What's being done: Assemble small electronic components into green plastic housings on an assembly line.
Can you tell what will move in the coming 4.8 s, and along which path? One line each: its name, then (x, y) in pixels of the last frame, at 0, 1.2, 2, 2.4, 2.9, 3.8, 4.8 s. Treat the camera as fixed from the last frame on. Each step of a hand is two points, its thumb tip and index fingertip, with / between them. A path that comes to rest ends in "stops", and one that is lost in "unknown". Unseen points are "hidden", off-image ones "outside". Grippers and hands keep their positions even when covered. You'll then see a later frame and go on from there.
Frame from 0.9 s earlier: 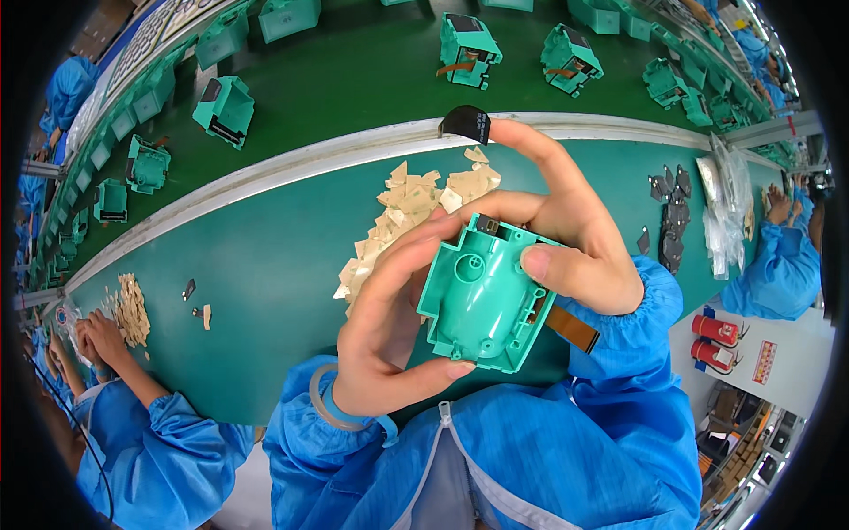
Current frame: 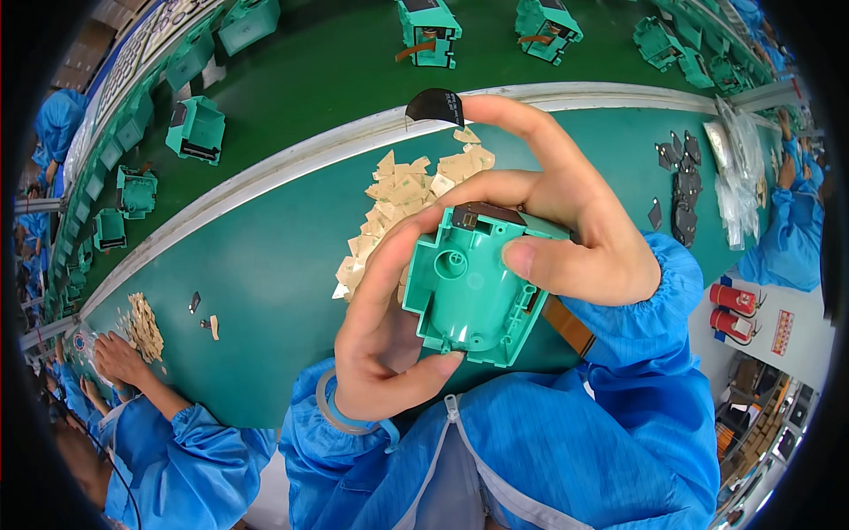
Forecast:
green plastic housing with ribbon cable: (478, 285) (483, 276) (490, 277) (494, 271) (503, 256) (491, 245) (299, 43)
thin black adhesive component: (435, 107) (428, 115) (436, 117) (442, 117) (449, 120) (447, 137) outside
left hand: (455, 357)/(414, 223) (468, 339)/(444, 212) (470, 341)/(449, 203) (485, 329)/(451, 199) (499, 339)/(463, 206) (520, 325)/(456, 211) (285, 217)/(284, 196)
right hand: (516, 258)/(473, 108) (516, 259)/(464, 116) (520, 252)/(466, 118) (521, 243)/(471, 118) (516, 197)/(467, 133) (510, 193)/(465, 141) (284, 60)/outside

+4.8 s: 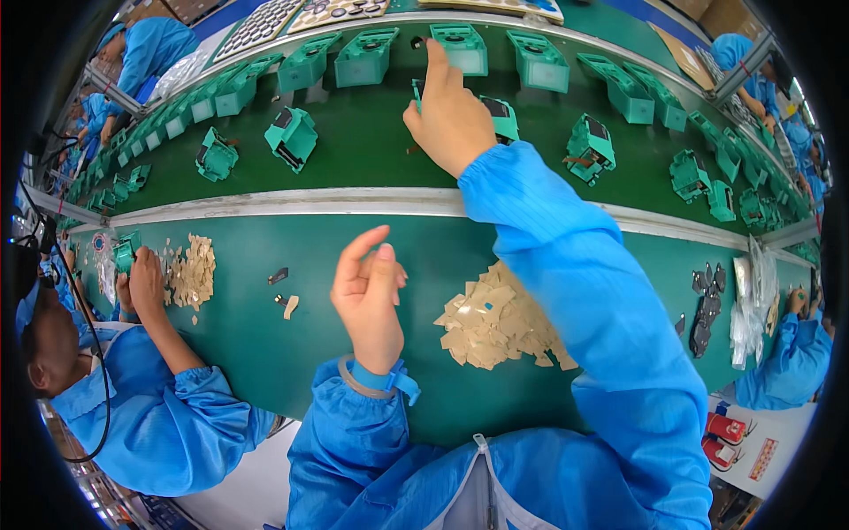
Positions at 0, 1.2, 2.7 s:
green plastic housing with ribbon cable: (426, 101) (467, 94) (351, 153)
thin black adhesive component: (417, 42) (751, 186) (648, 244)
green plastic housing with ribbon cable: (720, 200) (725, 195) (611, 288)
left hand: (380, 249)/(380, 230) (451, 287)/(450, 261) (346, 176)/(336, 139)
right hand: (411, 112)/(440, 49) (729, 219)/(750, 190) (641, 305)/(655, 251)

